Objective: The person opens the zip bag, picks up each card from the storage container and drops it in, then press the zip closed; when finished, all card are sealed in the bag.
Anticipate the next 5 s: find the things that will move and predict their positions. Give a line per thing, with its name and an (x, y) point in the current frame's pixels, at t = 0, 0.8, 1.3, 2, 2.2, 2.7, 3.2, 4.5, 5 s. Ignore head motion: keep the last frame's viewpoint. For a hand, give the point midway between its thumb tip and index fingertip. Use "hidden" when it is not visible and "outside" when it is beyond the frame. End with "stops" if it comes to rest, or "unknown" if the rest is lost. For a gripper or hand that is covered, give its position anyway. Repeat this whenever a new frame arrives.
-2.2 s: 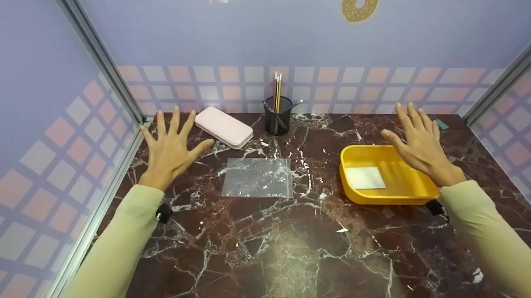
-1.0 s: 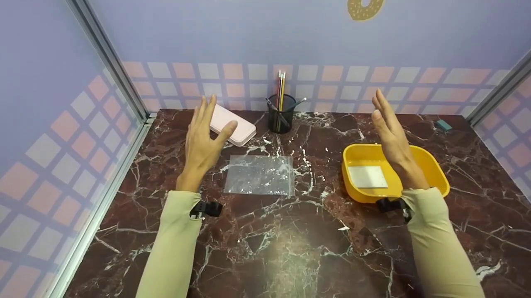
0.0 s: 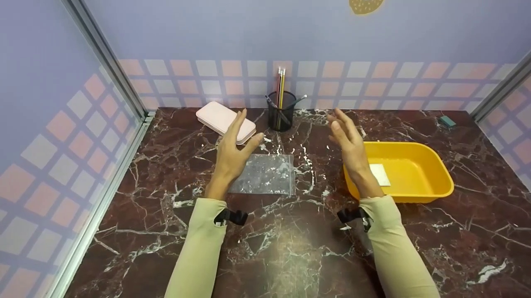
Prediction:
left hand: (250, 119) (266, 138) (272, 150) (275, 160) (278, 162) (280, 158) (277, 157) (284, 159) (284, 157)
right hand: (331, 113) (305, 140) (296, 155) (289, 166) (290, 167) (285, 164) (284, 162) (286, 155) (287, 157)

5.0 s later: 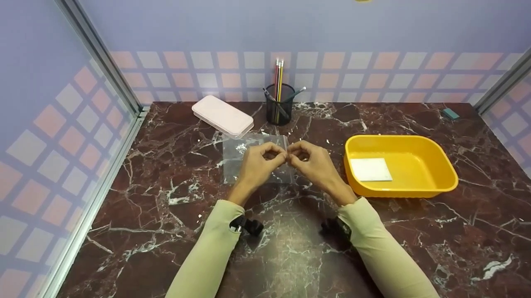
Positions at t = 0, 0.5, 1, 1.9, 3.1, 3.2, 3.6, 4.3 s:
clear plastic zip bag: (256, 158) (261, 147) (267, 139) stops
left hand: (283, 152) (284, 143) (283, 142) (283, 143) (283, 141) (283, 140) (283, 142) (280, 147)
right hand: (286, 151) (287, 148) (288, 144) (288, 144) (289, 142) (288, 142) (288, 143) (297, 142)

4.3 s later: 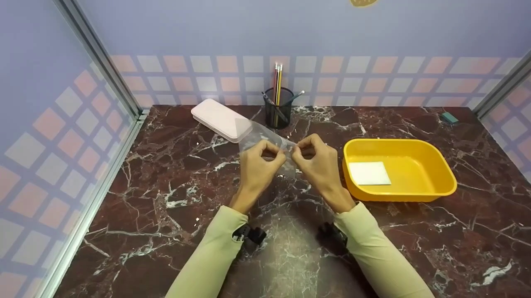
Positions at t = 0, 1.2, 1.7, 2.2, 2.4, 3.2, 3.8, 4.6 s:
clear plastic zip bag: (265, 139) (280, 136) (274, 137) (276, 137) (278, 137) (284, 141) stops
left hand: (278, 150) (271, 148) (277, 146) (280, 150) (277, 152) (269, 152) (273, 152) (261, 152)
right hand: (295, 145) (309, 144) (293, 143) (298, 146) (300, 146) (304, 146) (295, 147) (305, 146)

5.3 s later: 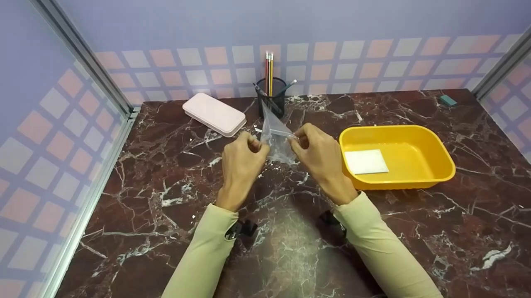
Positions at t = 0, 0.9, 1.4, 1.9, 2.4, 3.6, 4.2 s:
clear plastic zip bag: (277, 137) (284, 143) (277, 138) (289, 128) (298, 120) (286, 129) (284, 127)
left hand: (259, 143) (268, 129) (255, 124) (268, 119) (277, 106) (262, 111) (260, 111)
right hand: (292, 135) (295, 126) (291, 135) (308, 121) (318, 115) (338, 113) (354, 143)

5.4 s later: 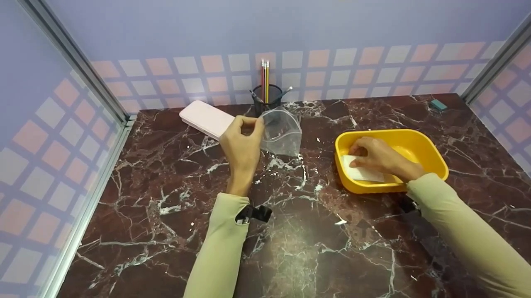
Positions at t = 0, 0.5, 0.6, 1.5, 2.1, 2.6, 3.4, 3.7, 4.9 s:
clear plastic zip bag: hidden (281, 133) (281, 134) (283, 135) (283, 135) (286, 138) (288, 142) (288, 142) (289, 137)
white square card: (363, 170) (364, 168) (363, 167) (357, 123) (325, 106) (306, 103) (295, 113) (293, 117) (291, 130)
right hand: (347, 157) (350, 152) (351, 148) (369, 103) (350, 92) (333, 95) (317, 104) (311, 107) (305, 115)

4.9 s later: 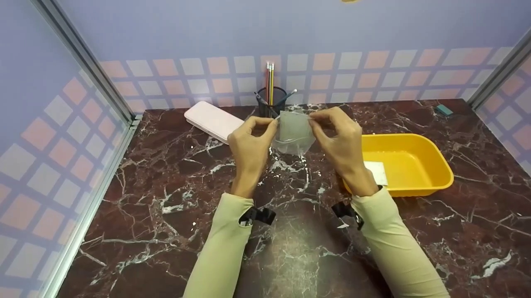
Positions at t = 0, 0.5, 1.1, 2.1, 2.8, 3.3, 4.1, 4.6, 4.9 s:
white square card: (295, 131) (291, 135) (286, 146) stops
left hand: (271, 119) (268, 119) (261, 119) stops
right hand: (309, 117) (305, 119) (307, 119) (347, 152) (348, 164) (348, 164) (348, 163) (350, 162) (351, 160)

